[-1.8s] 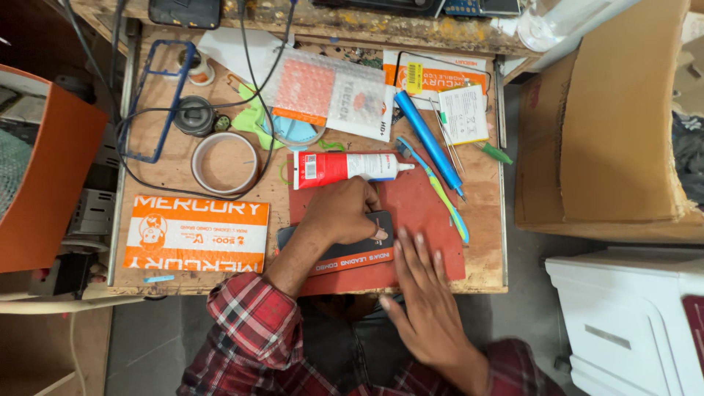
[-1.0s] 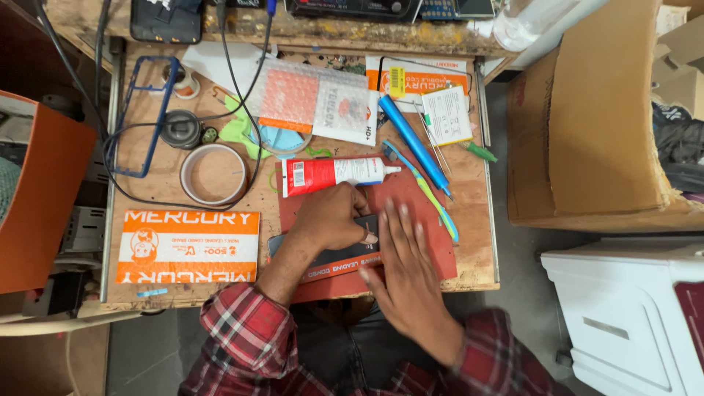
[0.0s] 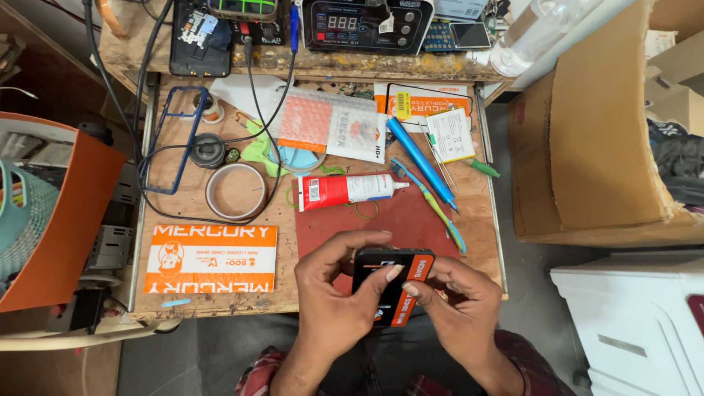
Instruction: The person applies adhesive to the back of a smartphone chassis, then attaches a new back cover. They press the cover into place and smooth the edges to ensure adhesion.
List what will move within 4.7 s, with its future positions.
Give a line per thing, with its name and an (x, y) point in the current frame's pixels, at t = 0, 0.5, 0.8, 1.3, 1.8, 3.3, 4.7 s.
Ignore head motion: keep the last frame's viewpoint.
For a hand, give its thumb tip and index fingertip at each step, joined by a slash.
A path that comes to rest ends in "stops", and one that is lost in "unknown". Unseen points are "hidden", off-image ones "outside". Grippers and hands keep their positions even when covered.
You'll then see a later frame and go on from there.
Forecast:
black smartphone with orange-striped film: (389, 287) (395, 300) (403, 301) (383, 262) (390, 258) (378, 272) (376, 274)
left hand: (398, 268)/(385, 236) (390, 267)/(392, 263) (399, 286)/(399, 271) (389, 252)/(384, 246) (381, 245)/(374, 237) (365, 240)/(366, 229) (368, 240)/(367, 232)
right hand: (411, 286)/(413, 262) (413, 293)/(416, 265) (417, 289)/(413, 264) (381, 233)/(388, 230) (402, 208)/(392, 210) (370, 254)/(364, 209) (394, 300)/(393, 246)

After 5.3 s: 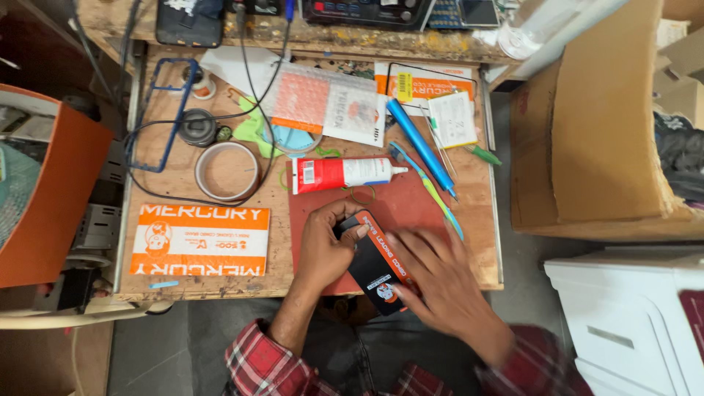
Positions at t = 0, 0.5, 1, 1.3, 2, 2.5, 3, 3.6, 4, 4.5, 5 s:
right hand: (389, 287)/(391, 232) (408, 316)/(408, 259) (372, 268)/(374, 212) (375, 261)/(372, 210) (362, 250)/(361, 197) (397, 304)/(402, 248) (394, 286)/(397, 236) (396, 303)/(396, 248) (406, 318)/(403, 259) (409, 321)/(408, 262) (414, 331)/(413, 271)

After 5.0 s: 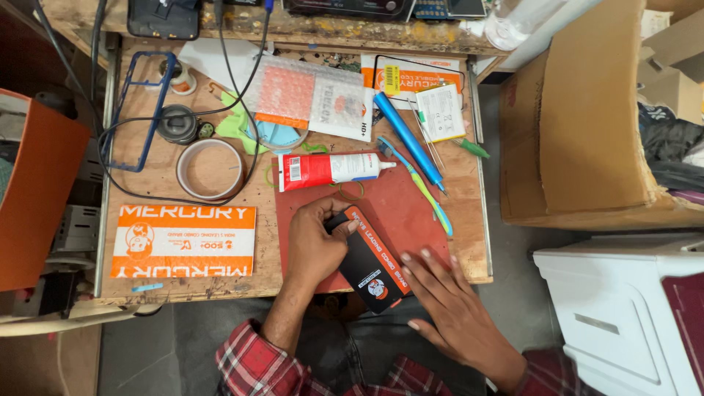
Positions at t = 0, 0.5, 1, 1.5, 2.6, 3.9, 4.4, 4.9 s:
right hand: (406, 324)/(403, 264) (370, 287)/(372, 224) (356, 256)/(356, 197) (369, 274)/(370, 218) (400, 315)/(398, 257) (394, 311)/(393, 255) (400, 318)/(399, 262) (404, 325)/(403, 267)

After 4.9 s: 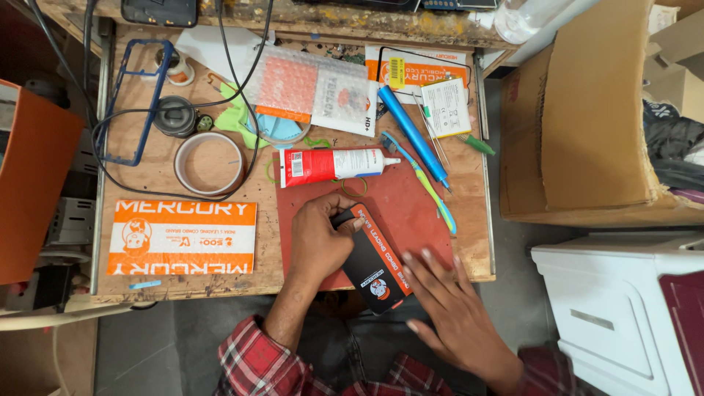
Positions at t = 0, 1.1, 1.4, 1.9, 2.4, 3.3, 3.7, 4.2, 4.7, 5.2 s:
black smartphone with orange-striped film: (371, 259) (369, 253) (366, 244) (371, 246) (370, 244) (371, 248) (369, 250) (368, 250) (369, 245) (377, 253)
left hand: (360, 219)/(356, 209) (358, 214)/(355, 207) (356, 206)/(352, 199) (362, 204)/(354, 200) (363, 204)/(355, 199) (363, 208)/(356, 201) (362, 206)/(355, 202) (361, 208)/(354, 205) (358, 206)/(352, 201) (357, 214)/(355, 204)
right hand: (407, 323)/(409, 265) (408, 324)/(408, 264) (382, 285)/(385, 229) (365, 256)/(366, 199) (377, 272)/(378, 218) (377, 250)/(376, 212) (380, 250)/(388, 201) (378, 282)/(383, 227) (395, 306)/(399, 252) (452, 291)/(459, 270)

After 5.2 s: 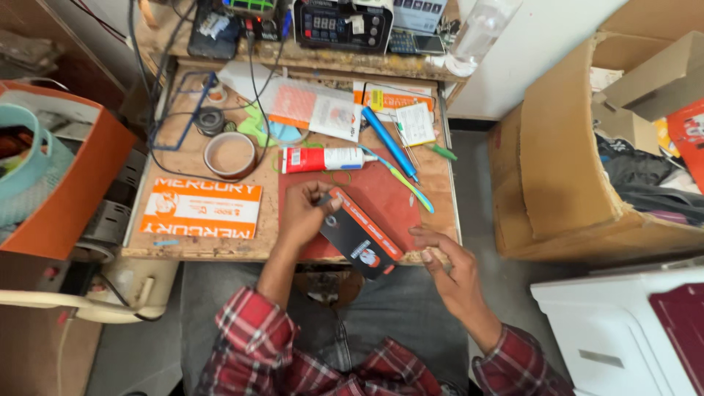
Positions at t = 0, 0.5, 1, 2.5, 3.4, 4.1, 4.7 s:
black smartphone with orange-striped film: (359, 233) (385, 271) (399, 278) (418, 323) (435, 324) (437, 319) (428, 331)
left hand: (342, 199)/(341, 191) (350, 250)/(339, 229) (356, 257)/(336, 223) (423, 305)/(420, 284) (431, 292)/(427, 286) (430, 296)/(418, 300) (427, 295)/(399, 311)
right hand: (417, 253)/(422, 235) (424, 283)/(424, 256) (436, 296)/(438, 266) (436, 305)/(434, 291) (435, 299)/(438, 291) (435, 303)/(439, 295) (428, 312)/(433, 304)

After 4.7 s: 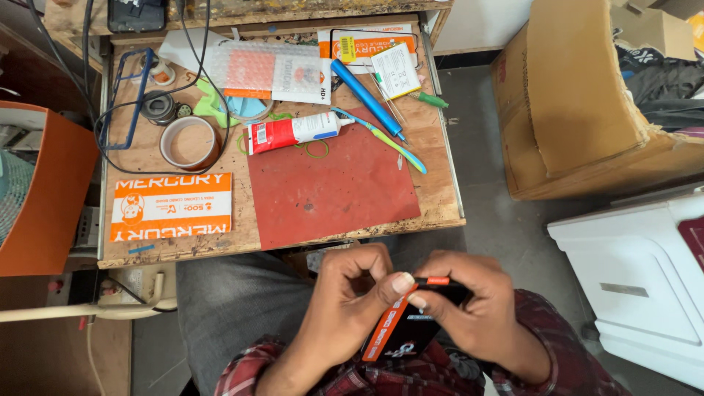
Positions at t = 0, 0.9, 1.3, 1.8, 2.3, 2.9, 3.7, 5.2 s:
black smartphone with orange-striped film: (414, 317) (416, 317) (417, 316) (411, 317) (403, 326) (404, 313) (404, 319) (402, 308)
left hand: (408, 278)/(379, 297) (402, 287)/(380, 298) (402, 297)/(382, 298) (400, 294)/(385, 298) (403, 286)/(363, 307) (385, 287)/(374, 297) (381, 310)/(380, 297) (398, 292)/(393, 275)
right hand: (413, 294)/(419, 284) (412, 292)/(416, 281) (416, 290)/(417, 281) (413, 291)/(414, 282) (387, 315)/(399, 301) (387, 303)/(396, 288) (397, 303)/(399, 288) (409, 288)/(405, 260)

